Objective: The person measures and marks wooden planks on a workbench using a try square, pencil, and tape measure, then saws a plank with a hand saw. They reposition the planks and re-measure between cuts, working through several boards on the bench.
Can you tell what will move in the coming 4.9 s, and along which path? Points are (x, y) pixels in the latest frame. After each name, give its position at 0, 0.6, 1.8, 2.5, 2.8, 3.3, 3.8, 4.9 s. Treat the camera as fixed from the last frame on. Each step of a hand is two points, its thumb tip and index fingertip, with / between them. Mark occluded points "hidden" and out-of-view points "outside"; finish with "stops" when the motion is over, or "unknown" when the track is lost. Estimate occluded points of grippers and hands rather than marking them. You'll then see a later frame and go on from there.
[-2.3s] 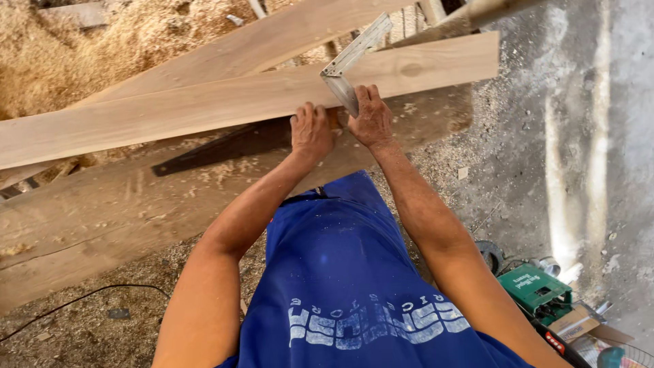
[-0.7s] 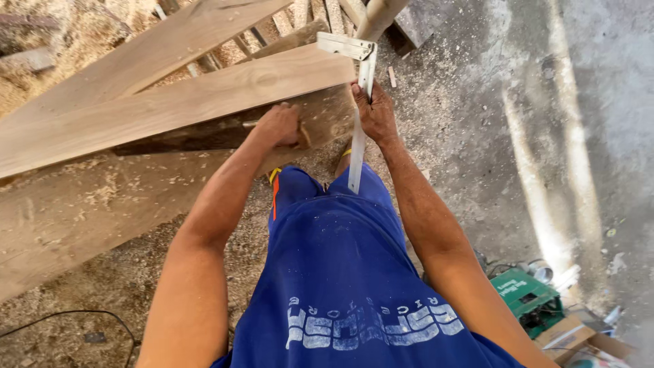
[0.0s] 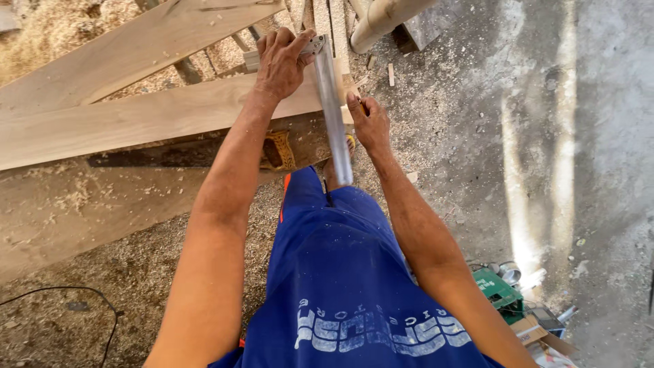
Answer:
metal try square: (328, 92) (335, 99) (331, 101) (331, 101) (333, 107) (281, 131) (157, 203) (77, 212)
yellow pencil: (361, 103) (359, 98) (346, 81) (353, 117) (366, 135) (325, 109) (147, 180) (77, 198)
left hand: (319, 50)/(319, 21) (331, 64)/(317, 33) (330, 65)/(315, 34) (331, 62)/(316, 33) (334, 59)/(317, 31) (265, 103)/(244, 101) (125, 182)/(113, 188) (235, 135)/(222, 117)
right hand: (349, 94)/(353, 111) (371, 86)/(361, 86) (340, 79)/(338, 63) (349, 120)/(345, 110) (361, 138)/(361, 132) (332, 121)/(321, 110) (166, 178)/(154, 173) (271, 139)/(276, 118)

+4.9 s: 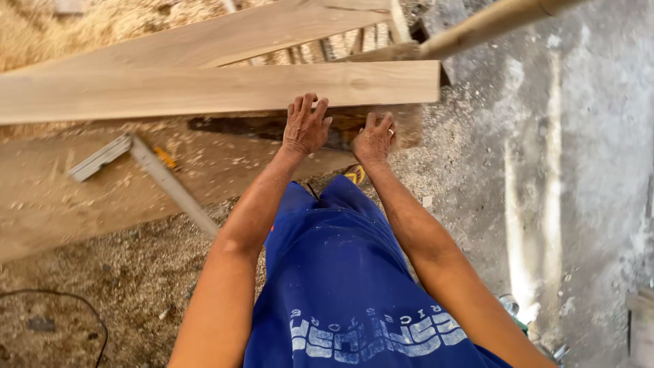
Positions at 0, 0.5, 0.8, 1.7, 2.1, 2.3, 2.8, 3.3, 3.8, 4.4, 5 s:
long pale wooden plank: (220, 90) (220, 90) (218, 92) (237, 95) (242, 114) (244, 120) (247, 129) (243, 126) (241, 124) (234, 125) (242, 126)
hand saw with yellow handle: (271, 128) (293, 132) (324, 140) (472, 107) (456, 88) (450, 89) (443, 86) (444, 103) (437, 80) (432, 84) (437, 91)
left hand: (331, 118)/(327, 99) (365, 110)/(363, 92) (348, 86)/(341, 71) (436, 53)/(425, 55) (423, 61)/(412, 61) (419, 65)/(408, 65) (417, 72)/(407, 72) (415, 71)/(405, 73) (417, 70)/(407, 70) (412, 69)/(405, 72) (411, 71)/(405, 73)
right hand: (358, 128)/(370, 108) (363, 138)/(383, 108) (382, 147)/(378, 147) (460, 152)/(455, 156) (467, 135)/(471, 120) (465, 139)/(464, 119) (457, 136)/(456, 117) (468, 168)/(468, 148) (442, 125)/(452, 109) (435, 137)/(450, 115) (443, 142)/(459, 119)

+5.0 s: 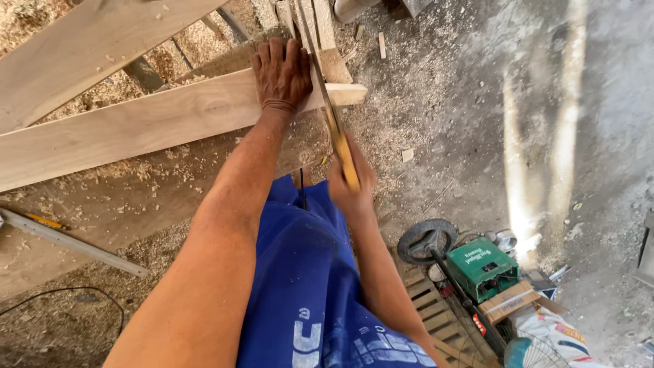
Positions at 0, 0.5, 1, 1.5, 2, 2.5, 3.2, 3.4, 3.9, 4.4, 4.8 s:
long pale wooden plank: (161, 123) (162, 123) (154, 123) (152, 124) (148, 126) (140, 126) (97, 134) (98, 136) (123, 132) stops
hand saw with yellow handle: (323, 90) (316, 62) (311, 45) (308, 39) (317, 69) (322, 100) (301, 27) (318, 90) (312, 61) (304, 39) (316, 77)
right hand: (337, 158)/(348, 133) (328, 123)/(336, 90) (319, 100)/(326, 68) (316, 96)/(323, 62) (327, 134)/(339, 102) (341, 188)/(354, 155) (313, 86)/(320, 48) (330, 168)/(343, 135) (318, 122)/(334, 95) (314, 97)/(321, 62) (326, 142)/(342, 109)

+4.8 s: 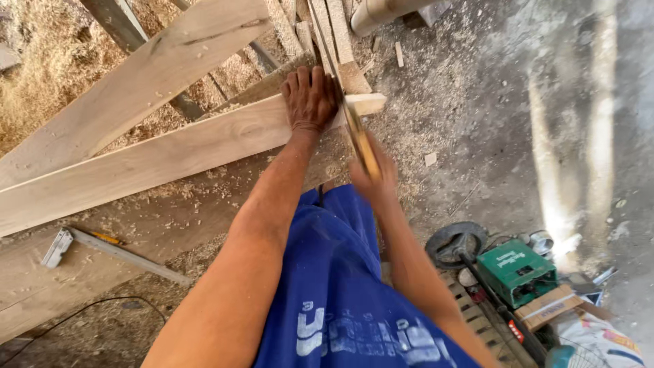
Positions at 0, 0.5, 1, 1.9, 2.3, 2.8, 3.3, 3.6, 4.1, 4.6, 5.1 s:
long pale wooden plank: (169, 157) (176, 157) (154, 158) (159, 157) (161, 161) (171, 156) (173, 155) (172, 157) (174, 156) stops
hand saw with yellow handle: (341, 97) (351, 134) (331, 65) (353, 132) (347, 107) (362, 161) (341, 86) (358, 152) (364, 171) (351, 134) (341, 94)
right hand: (353, 156)/(367, 125) (375, 209)/(383, 180) (328, 106)/(351, 75) (362, 208)/(383, 178) (346, 167)/(367, 139) (379, 232)/(391, 202) (349, 139)/(359, 110) (383, 235)/(389, 205) (386, 246)/(394, 218) (368, 211)/(381, 178) (353, 155)/(364, 124)

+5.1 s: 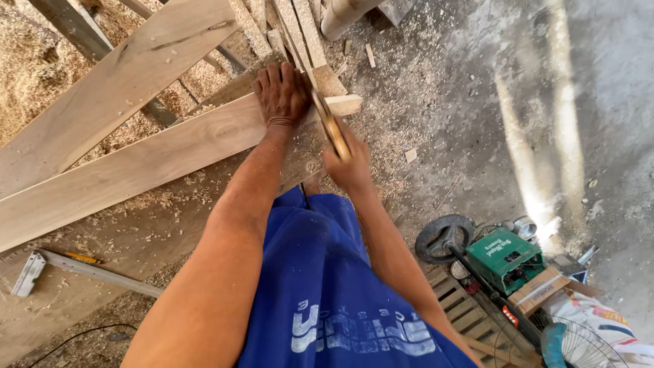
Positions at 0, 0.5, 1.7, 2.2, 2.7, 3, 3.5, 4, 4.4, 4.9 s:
long pale wooden plank: (153, 162) (158, 161) (169, 156) (164, 158) (163, 160) (163, 159) (171, 156) (180, 149) (176, 152) (174, 152)
hand saw with yellow handle: (312, 87) (302, 68) (307, 78) (299, 66) (306, 83) (334, 147) (324, 122) (319, 101) (312, 93) (326, 132)
left hand: (300, 73)/(291, 72) (296, 73)/(288, 72) (294, 74)/(287, 70) (294, 71)/(287, 70) (295, 72)/(288, 71) (298, 72)/(287, 67) (298, 75)/(285, 63) (302, 68)/(285, 51) (295, 69)/(286, 63) (293, 66)/(284, 60)
right hand: (330, 147)/(337, 115) (318, 116)/(325, 84) (319, 129)/(325, 103) (315, 115)/(321, 88) (322, 129)/(330, 107) (362, 221)/(369, 190) (347, 184)/(351, 154) (326, 144)/(334, 118) (325, 150)/(334, 120) (347, 187)/(351, 157)

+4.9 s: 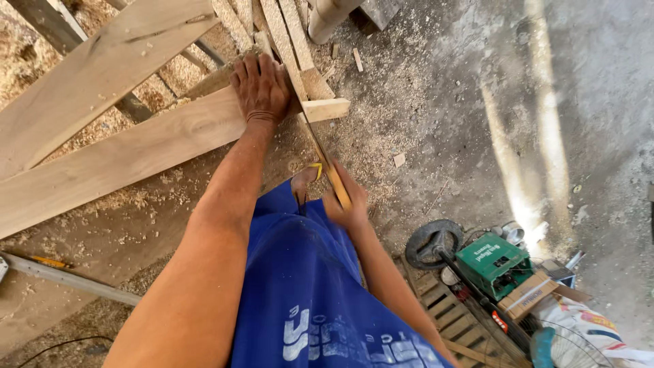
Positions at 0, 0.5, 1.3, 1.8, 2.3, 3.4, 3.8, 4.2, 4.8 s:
long pale wooden plank: (151, 148) (146, 150) (147, 149) (143, 151) (134, 156) (109, 164) (99, 170) (135, 179) (170, 166)
hand saw with yellow handle: (309, 128) (321, 154) (305, 113) (319, 148) (312, 126) (308, 89) (310, 76) (348, 80) (344, 96)
left hand: (277, 63)/(267, 57) (277, 62)/(268, 57) (278, 60)/(268, 55) (276, 60)/(265, 52) (279, 55)/(266, 49) (292, 105)/(255, 46) (275, 120)/(244, 45) (312, 139)/(304, 74) (354, 135)/(328, 83)
right hand: (330, 185)/(334, 153) (353, 232)/(357, 201) (325, 168)/(331, 142) (341, 214)/(347, 182) (335, 191)/(342, 165) (326, 157)/(334, 128) (331, 156)/(339, 126) (360, 151)/(371, 118) (371, 164)/(375, 128)

